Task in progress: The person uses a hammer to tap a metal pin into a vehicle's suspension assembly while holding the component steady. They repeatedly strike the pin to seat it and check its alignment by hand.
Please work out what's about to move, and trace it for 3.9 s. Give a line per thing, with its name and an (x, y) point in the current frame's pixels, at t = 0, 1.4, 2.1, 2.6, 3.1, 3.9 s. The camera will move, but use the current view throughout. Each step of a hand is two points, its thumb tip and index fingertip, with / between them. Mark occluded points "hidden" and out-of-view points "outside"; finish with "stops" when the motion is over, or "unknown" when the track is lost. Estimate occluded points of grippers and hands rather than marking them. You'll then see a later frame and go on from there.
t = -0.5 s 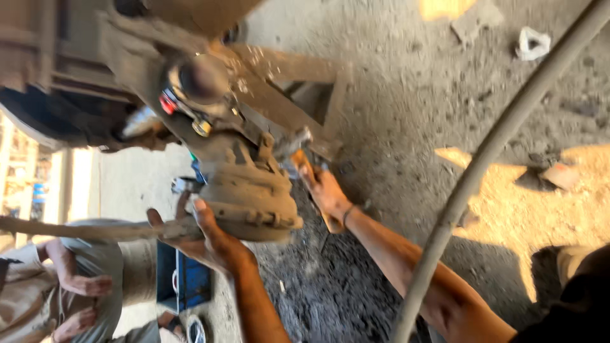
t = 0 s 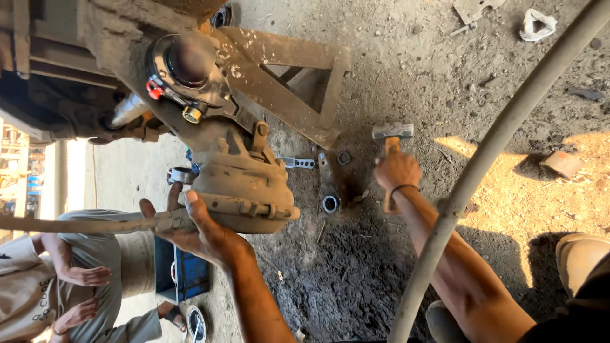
left hand: (192, 193)/(141, 202) (196, 193)/(147, 199) (196, 192)/(148, 197) (194, 191)/(149, 196) stops
right hand: (370, 154)/(384, 155) (271, 120)/(259, 123) (273, 121)/(263, 115) (260, 113)/(254, 118) stops

